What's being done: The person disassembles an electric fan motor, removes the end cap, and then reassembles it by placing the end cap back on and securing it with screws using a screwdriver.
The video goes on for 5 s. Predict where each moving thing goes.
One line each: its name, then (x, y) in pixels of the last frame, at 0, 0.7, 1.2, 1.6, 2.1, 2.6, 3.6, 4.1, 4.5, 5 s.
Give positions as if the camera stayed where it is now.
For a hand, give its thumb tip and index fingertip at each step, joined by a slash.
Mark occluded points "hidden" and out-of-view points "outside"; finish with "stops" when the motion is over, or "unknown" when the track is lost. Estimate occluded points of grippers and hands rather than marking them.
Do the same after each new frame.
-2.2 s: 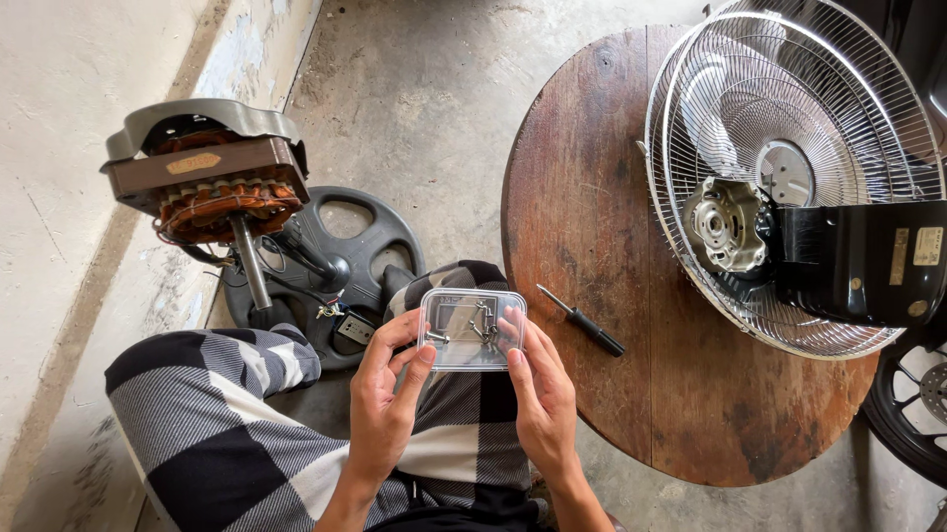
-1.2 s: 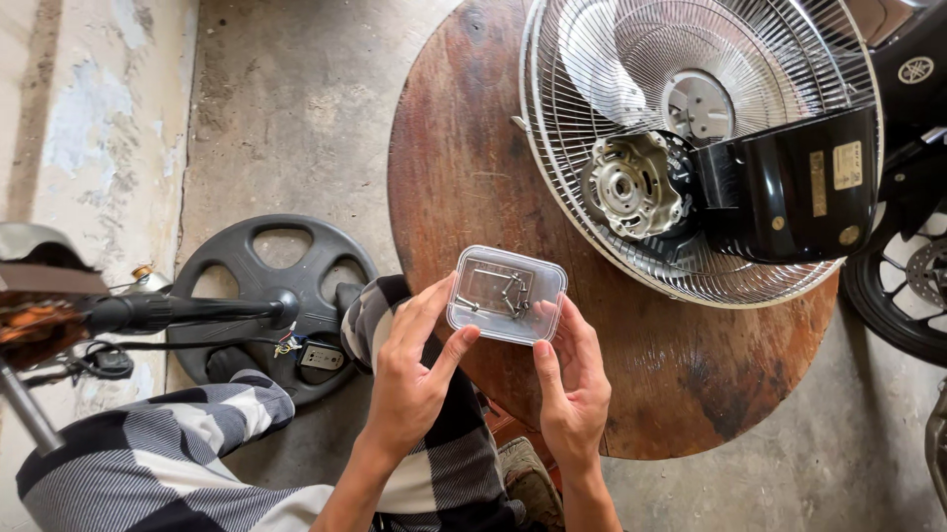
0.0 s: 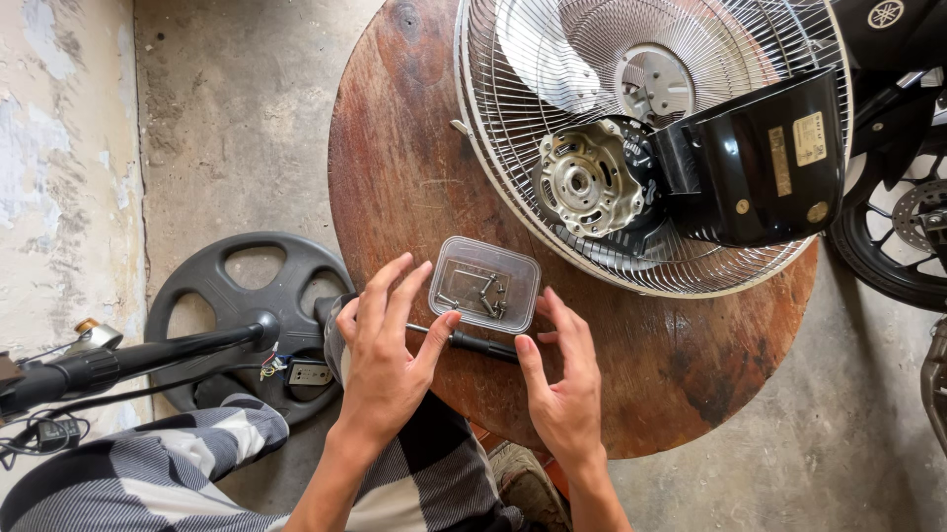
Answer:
metal motor end cap: (587, 179) (587, 179) (587, 179) (587, 179) (589, 188) (594, 181) (326, 376) (195, 484) (173, 509) (188, 507)
left hand: (453, 321)/(423, 268) (576, 276)/(565, 202) (588, 227)/(577, 161) (586, 213)/(570, 155) (561, 184)/(563, 141) (565, 163)/(580, 115) (238, 377)/(230, 349) (100, 517)/(119, 469) outside/(94, 504) outside/(108, 503)
right hand: (519, 337)/(550, 288) (640, 271)/(677, 225) (622, 236)/(647, 189) (623, 229)/(644, 185) (644, 215)/(639, 190) (650, 223)/(648, 192) (381, 341)/(371, 290) (231, 430)/(214, 392) (202, 457)/(188, 424) (214, 451)/(194, 420)

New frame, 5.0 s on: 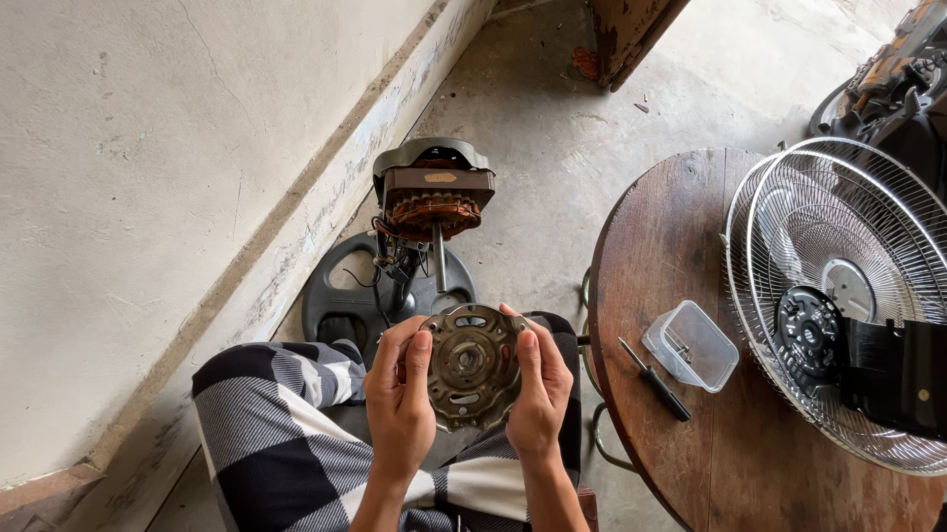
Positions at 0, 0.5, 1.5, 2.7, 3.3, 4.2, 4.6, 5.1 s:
metal motor end cap: (469, 365) (471, 373) (467, 376) (465, 359) (455, 325) (442, 254) (440, 234) (441, 213)
left hand: (419, 340)/(435, 327) (416, 338)/(431, 325) (441, 369)/(431, 319) (425, 377)/(415, 328) (425, 351)/(408, 308) (414, 282)/(395, 240) (409, 263)/(387, 226) (411, 240)/(392, 204)
right hand: (531, 334)/(506, 309) (527, 375)/(502, 336) (440, 444)/(458, 410) (477, 401)/(522, 324) (470, 362)/(513, 294) (458, 287)/(501, 225) (457, 267)/(501, 209) (454, 246)/(498, 193)

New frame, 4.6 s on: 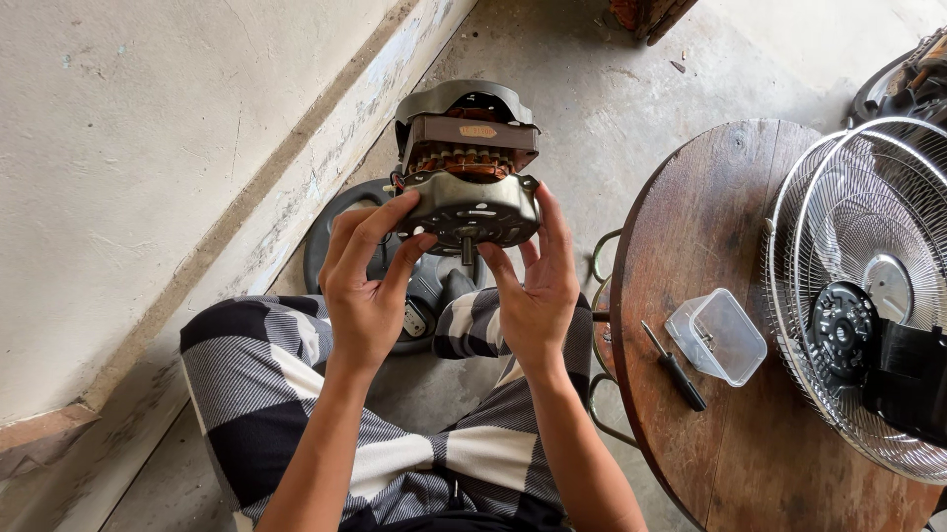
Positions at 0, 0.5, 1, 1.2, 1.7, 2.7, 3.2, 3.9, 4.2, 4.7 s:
metal motor end cap: (468, 211) (471, 187) (465, 185) (466, 192) (470, 181) (476, 178) stops
left hand: (430, 241)/(411, 199) (435, 215)/(419, 174) (441, 205)/(394, 145) (402, 177)/(388, 111) (390, 159)/(407, 87) (387, 145)/(411, 101) (398, 144)/(417, 105) (388, 142)/(410, 91) (383, 149)/(408, 95) (391, 136)/(417, 93)
right hand: (483, 249)/(541, 188) (481, 225)/(539, 169) (510, 215)/(541, 165) (543, 210)/(543, 151) (576, 178)/(534, 117) (574, 168)/(531, 115) (590, 158)/(526, 122) (591, 159)/(524, 115) (589, 155)/(523, 117) (582, 151)/(528, 120)

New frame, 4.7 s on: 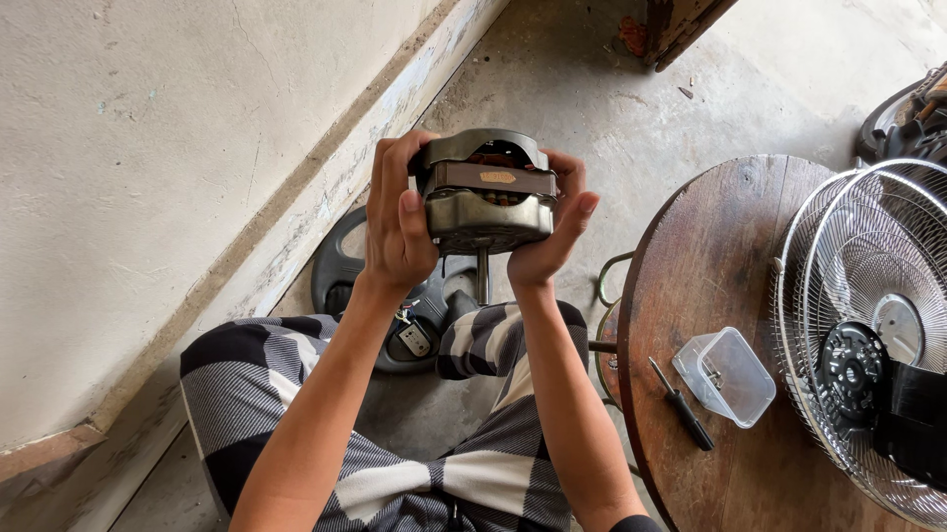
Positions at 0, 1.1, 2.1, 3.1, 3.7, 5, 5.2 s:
metal motor end cap: (488, 222) (484, 232) (486, 226) (490, 223) (485, 229) (473, 237) (473, 237)
left hand: (405, 189)/(430, 142) (415, 203)/(427, 144) (410, 218)/(436, 145) (412, 176)/(435, 152) (399, 184)/(436, 148) (536, 309)/(524, 269) (596, 346)/(595, 313)
right hand: (594, 199)/(538, 162) (586, 219)/(533, 158) (602, 223)/(534, 165) (588, 199)/(532, 175) (586, 209)/(532, 169) (593, 284)/(619, 255) (638, 321)/(665, 293)

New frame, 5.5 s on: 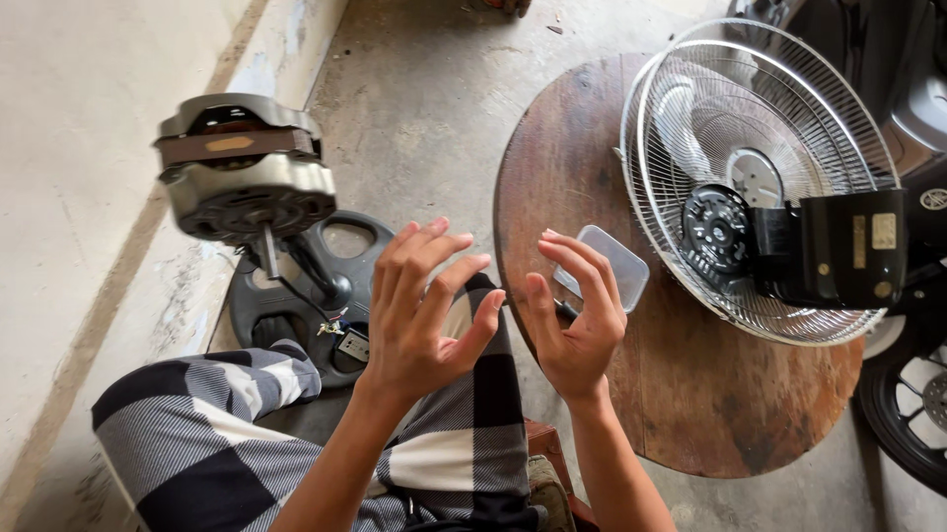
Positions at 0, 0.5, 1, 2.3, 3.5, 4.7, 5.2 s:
long silver screw: hidden hidden hidden hidden (603, 332) (548, 358) (540, 355)
left hand: (495, 290)/(481, 258) (592, 322)/(594, 288) (610, 331)/(594, 287) (599, 333)/(584, 274) (600, 339)/(605, 313) (539, 357)/(532, 345) (530, 352)/(520, 347)
right hand: (533, 271)/(546, 244) (613, 296)/(629, 276) (632, 294)/(640, 280) (626, 307)/(616, 279) (611, 349)/(619, 328) (557, 373)/(556, 344) (542, 371)/(554, 346)

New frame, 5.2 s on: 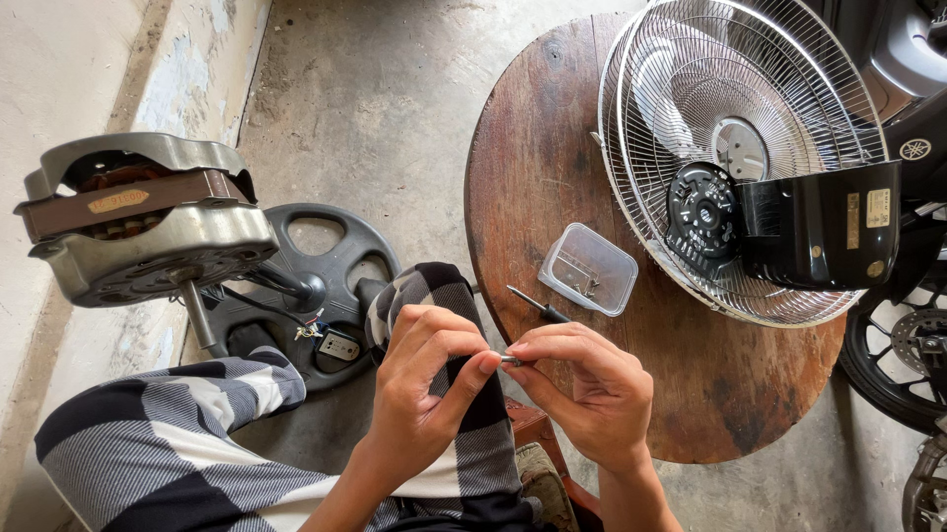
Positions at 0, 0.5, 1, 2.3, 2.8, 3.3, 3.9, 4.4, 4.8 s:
long silver screw: (507, 358) (503, 359) (501, 366) (515, 382) (509, 382) (516, 389) (507, 386) (496, 382) (469, 367)
left hand: (496, 356)/(484, 351) (488, 364)/(483, 351) (492, 371)/(485, 357) (501, 388)/(497, 379) (495, 370)/(487, 387) (502, 388)/(496, 388) (507, 397)/(502, 370) (480, 384)/(468, 391) (454, 368)/(451, 376)
right hand: (512, 372)/(522, 346) (514, 374)/(524, 348) (515, 380)/(524, 355) (521, 393)/(532, 368) (521, 393)/(529, 369) (523, 400)/(531, 376) (524, 396)/(532, 372) (504, 389)/(508, 367) (515, 375)/(521, 354)

